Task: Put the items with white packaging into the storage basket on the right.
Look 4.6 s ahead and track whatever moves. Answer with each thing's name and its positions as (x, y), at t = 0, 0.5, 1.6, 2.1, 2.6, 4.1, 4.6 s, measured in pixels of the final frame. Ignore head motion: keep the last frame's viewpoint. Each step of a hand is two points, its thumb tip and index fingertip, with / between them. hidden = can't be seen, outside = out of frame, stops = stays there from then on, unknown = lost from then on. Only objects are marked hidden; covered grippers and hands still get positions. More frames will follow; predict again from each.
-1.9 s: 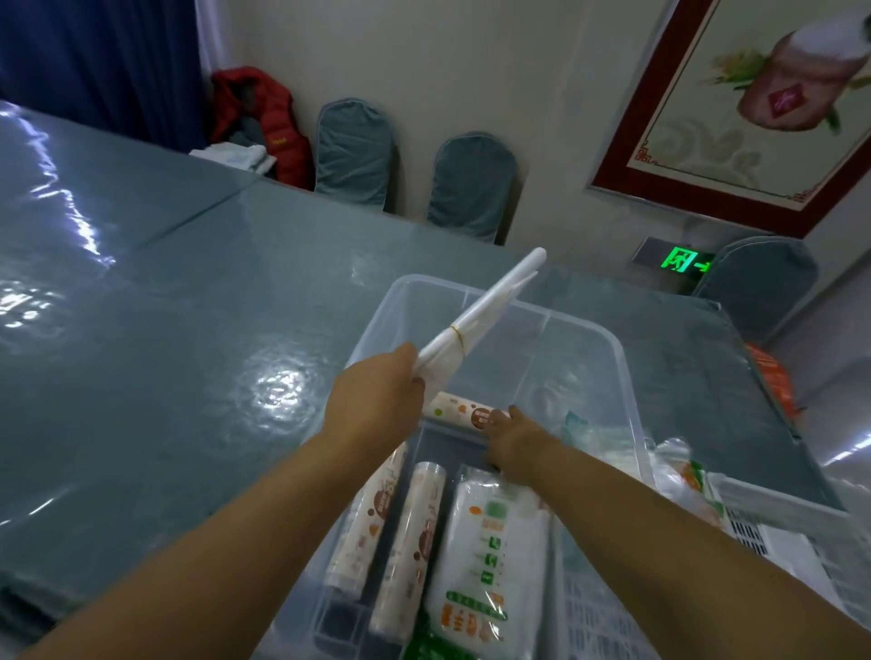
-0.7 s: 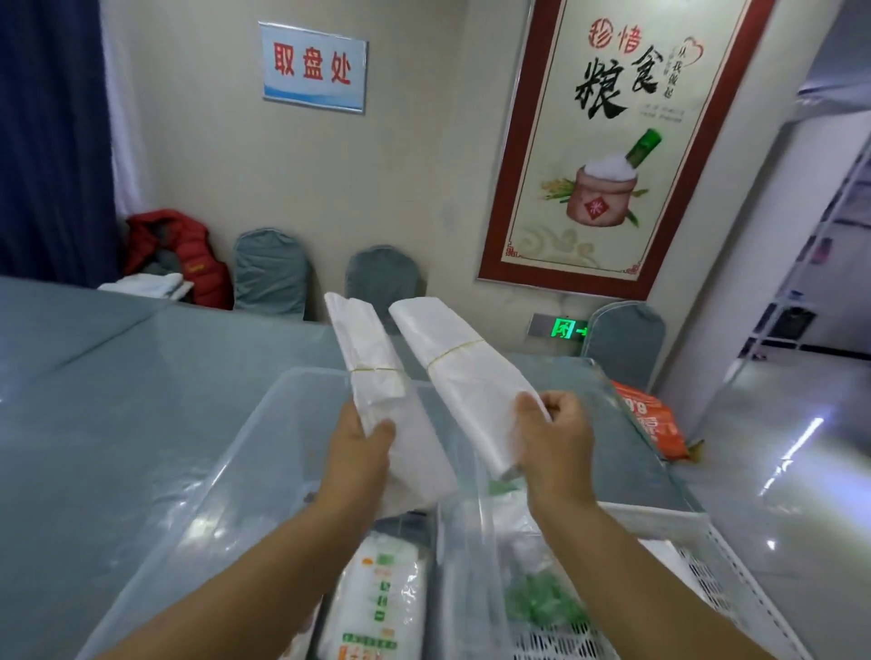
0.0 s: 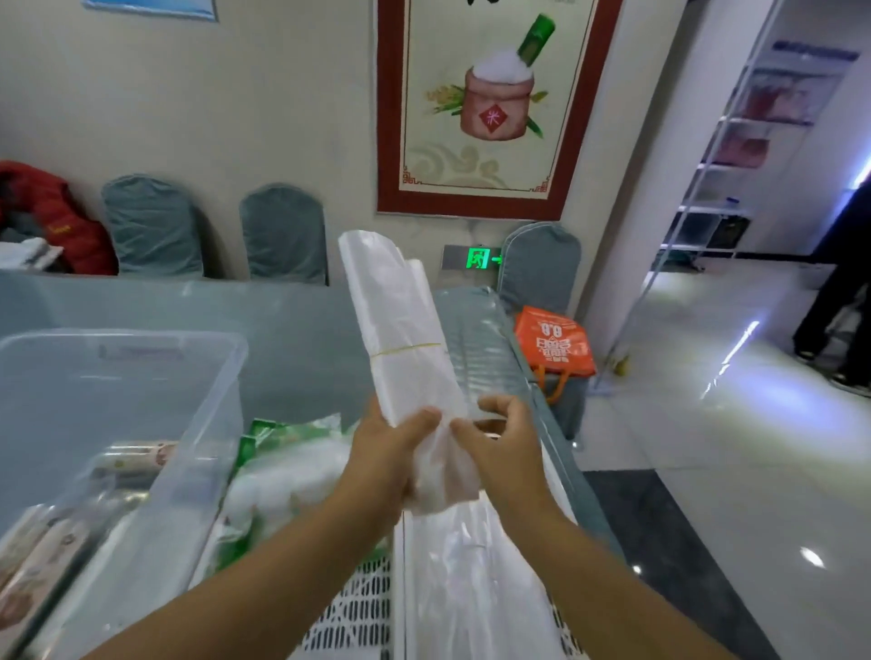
white plastic bag bundle with rubber band: (427, 340) (595, 457) (603, 491) (593, 488) (546, 514) (558, 526) (558, 526)
white plastic bag bundle with rubber band: (406, 370) (594, 466) (585, 493) (579, 492) (536, 493) (541, 527) (541, 527)
folded white plastic bag bundle: (510, 572) (510, 572) (512, 570) (509, 567) (497, 547) (504, 547) (514, 541)
left hand: (436, 414)/(419, 385) (543, 506)/(547, 513) (499, 589)/(543, 558) (506, 575)/(532, 569) (477, 576)/(498, 574) (468, 480)/(473, 470) (484, 472)/(492, 462)
right hand: (453, 419)/(473, 404) (569, 468)/(587, 464) (581, 519)/(608, 510) (574, 518)/(600, 509) (535, 536)/(555, 524) (515, 567)/(519, 552) (529, 561)/(542, 533)

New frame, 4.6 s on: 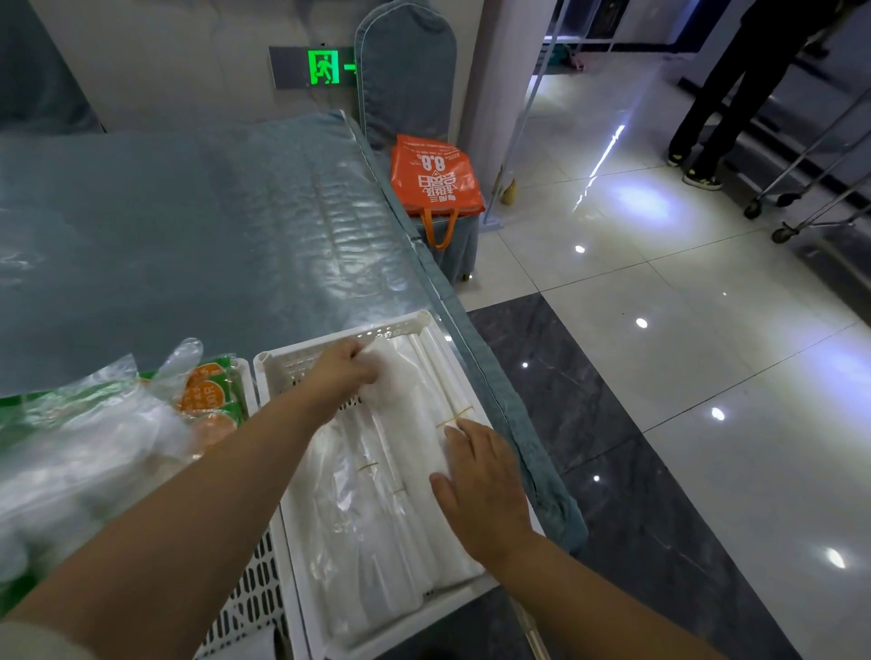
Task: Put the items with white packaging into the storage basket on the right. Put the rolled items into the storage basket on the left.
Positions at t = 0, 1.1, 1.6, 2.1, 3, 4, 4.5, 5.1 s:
left hand: (369, 379)/(377, 367) (300, 424)/(307, 384) (339, 562)/(356, 496) (396, 521)/(357, 512) (398, 511)/(351, 465) unknown
right hand: (435, 472)/(446, 436) (400, 419)/(394, 414) (373, 450)/(370, 431) (384, 480)/(390, 488) (395, 468)/(398, 449) outside outside outside

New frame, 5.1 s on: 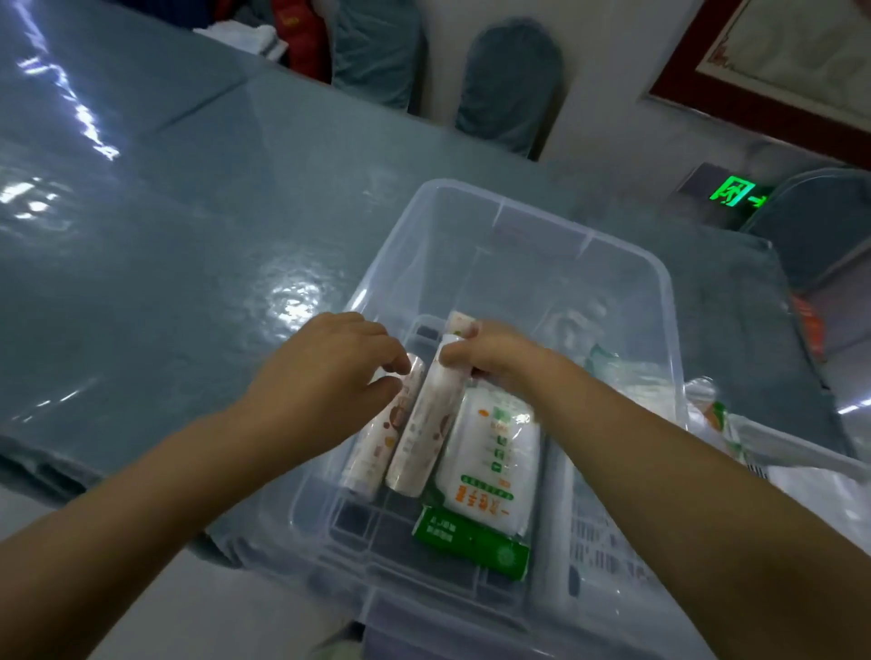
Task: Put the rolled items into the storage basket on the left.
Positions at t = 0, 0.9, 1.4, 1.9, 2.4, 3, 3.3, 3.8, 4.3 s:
printed roll of plastic bags: (429, 415) (442, 215) (446, 224) (696, 253) outside outside (808, 475) (660, 529) (643, 524)
printed roll of plastic bags: (381, 429) (380, 427) (429, 409) (704, 332) (731, 526) (631, 554) (642, 560) stops
green pack of disposable gloves: (646, 401) (646, 401) (646, 401) (646, 401) (646, 401) (646, 401) (646, 401) (646, 401) (648, 433)
left hand: (404, 372)/(413, 359) (463, 245)/(439, 211) (468, 256)/(441, 218) (659, 333)/(662, 262) outside/(856, 398) outside/(859, 434) (825, 523)/(807, 468) (670, 546)/(674, 500) (657, 456)/(661, 403)
right hand: (439, 359)/(451, 348) (393, 363)/(407, 362) (447, 361)/(469, 355) (793, 326)/(817, 306) (838, 544)/(834, 523) (734, 601)/(718, 557) (739, 592)/(723, 573) (799, 571)/(807, 589) (718, 444)/(714, 408)

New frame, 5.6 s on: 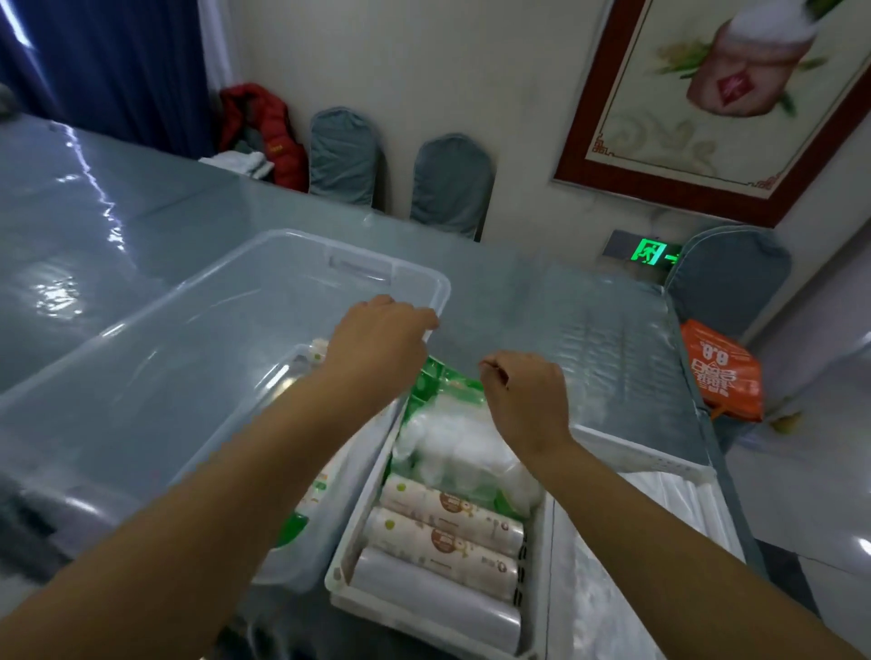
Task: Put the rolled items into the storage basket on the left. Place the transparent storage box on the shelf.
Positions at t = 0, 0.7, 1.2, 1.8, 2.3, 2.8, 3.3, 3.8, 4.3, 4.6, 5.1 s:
transparent storage box: (225, 401) (251, 399) (255, 379) outside hidden outside outside outside outside outside outside
left hand: (415, 328)/(438, 308) (124, 321)/(132, 307) (111, 254)/(129, 213) outside outside outside outside outside outside outside outside
right hand: (491, 365)/(485, 384) (356, 409)/(376, 418) (395, 433)/(420, 428) unknown

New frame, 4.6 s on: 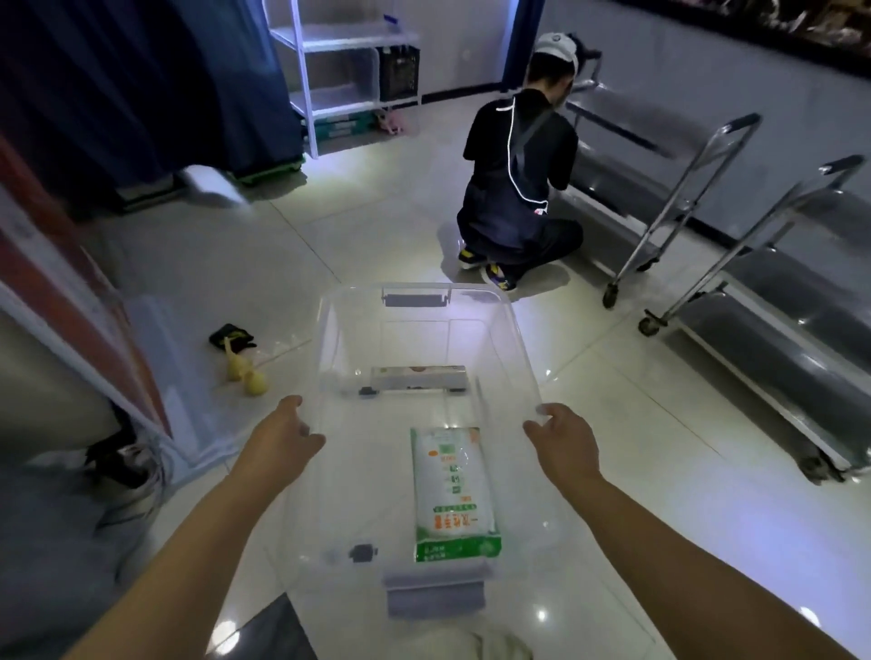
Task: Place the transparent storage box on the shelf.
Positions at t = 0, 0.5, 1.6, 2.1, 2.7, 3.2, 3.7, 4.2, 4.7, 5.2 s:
transparent storage box: (425, 442) (380, 257) (354, 89) (352, 55) (369, 44) (362, 40) (349, 55) (341, 72) stops
left hand: (318, 434)/(298, 405) (305, 271)/(290, 269) (313, 82)/(304, 80) (316, 50)/(312, 49) (341, 38)/(338, 40) (338, 38)/(334, 40) (327, 52)/(322, 54) (319, 69)/(319, 68) (321, 73)/(320, 74) (329, 75)/(327, 72)
right hand: (527, 420)/(536, 407) (448, 238)/(451, 234) (393, 88)/(398, 90) (384, 52)/(388, 55) (396, 41)/(400, 45) (386, 37)/(388, 40) (369, 52)/(371, 55) (357, 67)/(358, 68) (353, 63)/(356, 65) (373, 53)/(376, 56)

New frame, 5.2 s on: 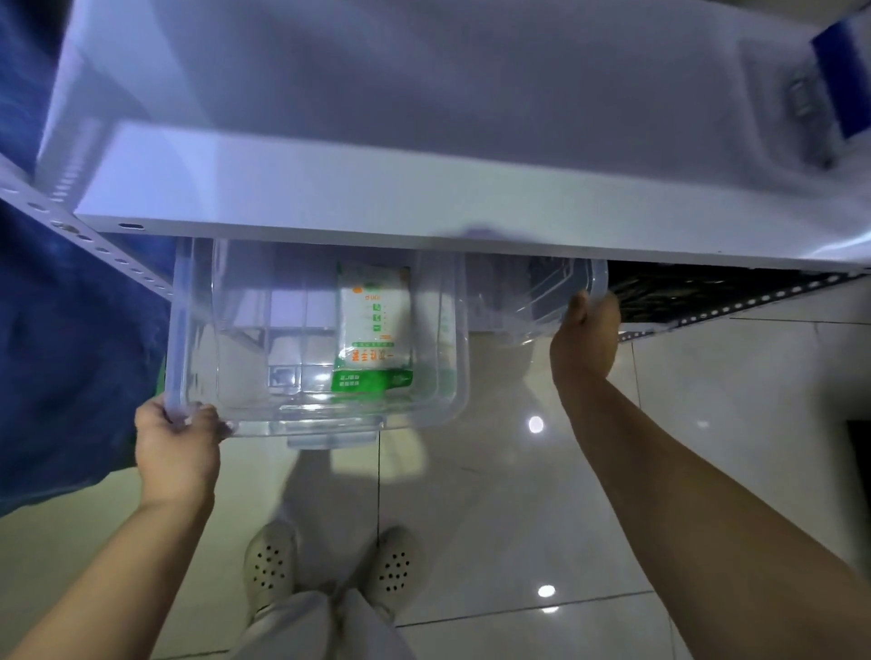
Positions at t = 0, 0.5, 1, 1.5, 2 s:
transparent storage box: (320, 337) (319, 335) (316, 332) (295, 336) (307, 317)
clear plastic box lid: (544, 293) (479, 305) (394, 329) (336, 324) (335, 313)
left hand: (202, 405)/(189, 398) (204, 405)/(181, 391) (142, 406)/(160, 397) (164, 416)/(166, 405) (184, 370)/(182, 380)
right hand: (578, 295)/(589, 296) (417, 381)/(448, 366) (249, 451)/(267, 419) (212, 445)/(210, 410) (445, 362)/(437, 368)

